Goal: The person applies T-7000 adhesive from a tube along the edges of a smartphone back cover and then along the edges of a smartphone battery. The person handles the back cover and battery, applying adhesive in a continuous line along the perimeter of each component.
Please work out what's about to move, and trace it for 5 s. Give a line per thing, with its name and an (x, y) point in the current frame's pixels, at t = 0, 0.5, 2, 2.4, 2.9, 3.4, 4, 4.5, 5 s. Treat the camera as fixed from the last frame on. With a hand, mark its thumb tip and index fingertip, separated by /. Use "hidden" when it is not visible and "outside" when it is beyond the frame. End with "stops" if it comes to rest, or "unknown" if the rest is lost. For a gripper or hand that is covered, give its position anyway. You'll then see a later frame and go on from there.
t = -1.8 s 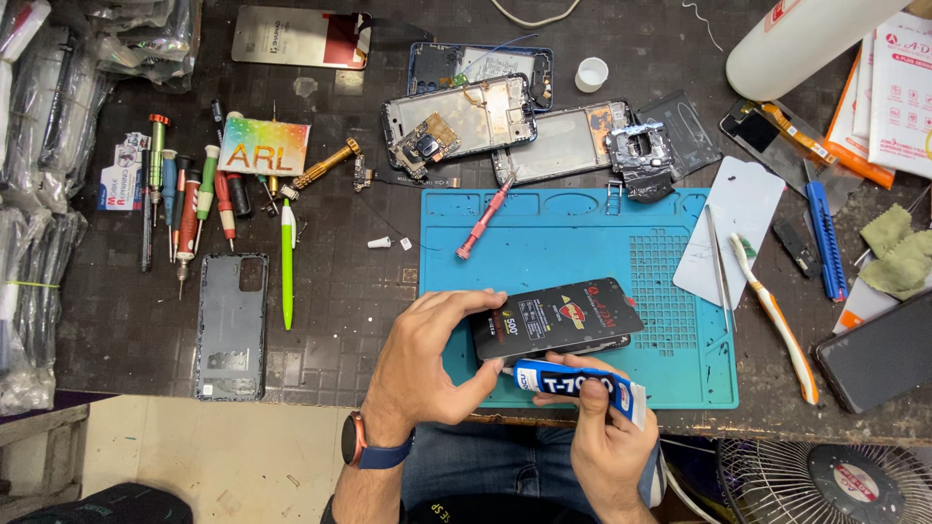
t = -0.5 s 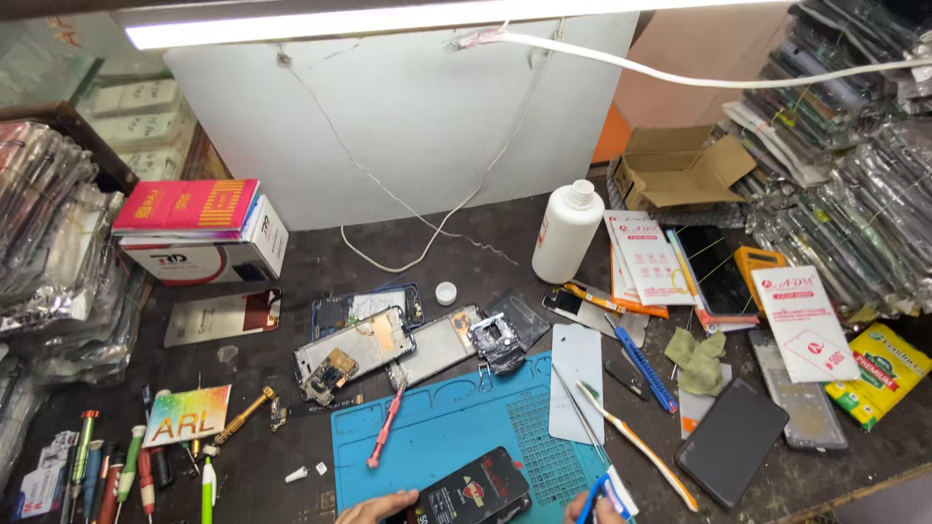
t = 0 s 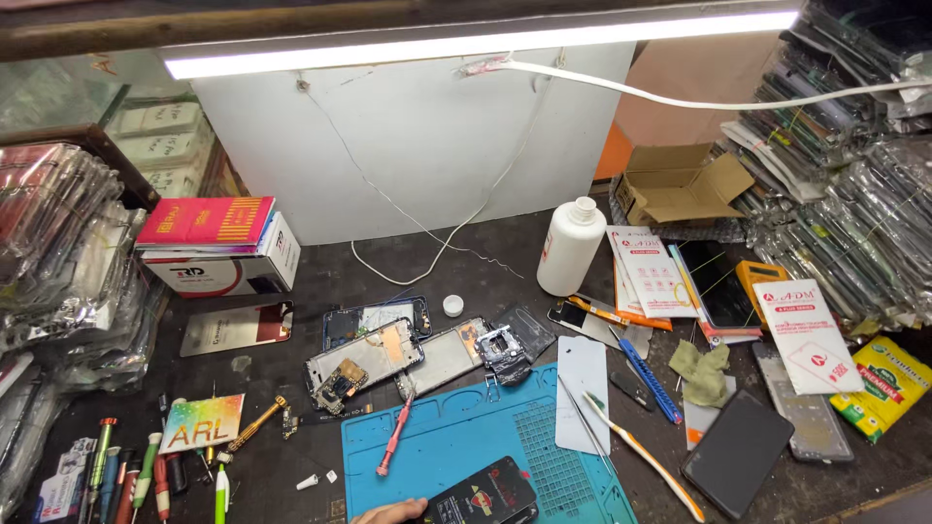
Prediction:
blue T-7000 adhesive tube: hidden hidden outside outside outside outside outside outside (536, 523)
smartphone with black printed screen panel: (478, 498) (472, 491) (457, 483) stops
left hand: (424, 517)/(426, 491) (428, 517)/(426, 493) outside/(412, 493) stops

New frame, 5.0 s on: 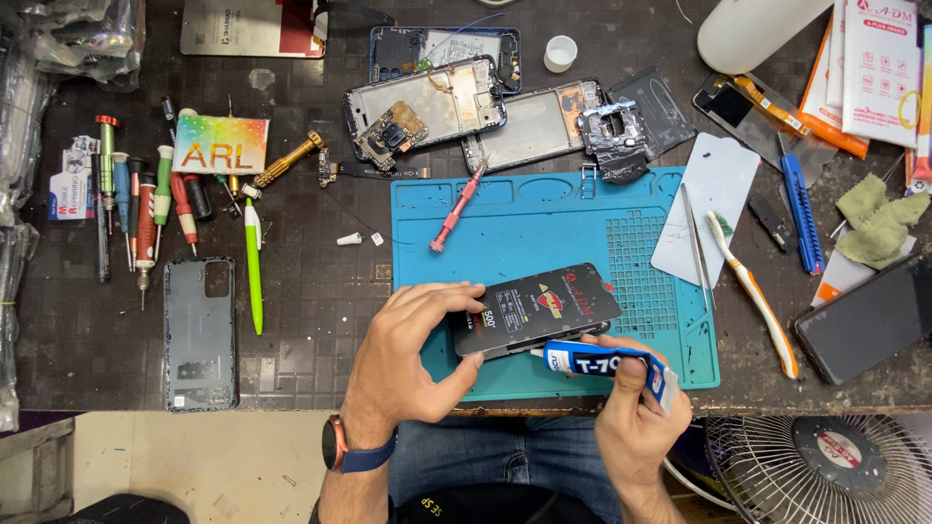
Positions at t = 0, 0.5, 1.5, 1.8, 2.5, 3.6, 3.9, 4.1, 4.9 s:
blue T-7000 adhesive tube: (606, 364) (618, 363) (636, 357) (644, 359) (655, 358) (674, 356) (678, 356) (684, 356) (689, 359)
right hand: (629, 355)/(608, 341) (641, 354)/(621, 339) (662, 349)/(636, 336) (670, 350)/(642, 335) (682, 350)/(650, 332) (707, 351)/(672, 336) (714, 352)/(681, 338) (718, 351)/(686, 338) (724, 355)/(699, 340)

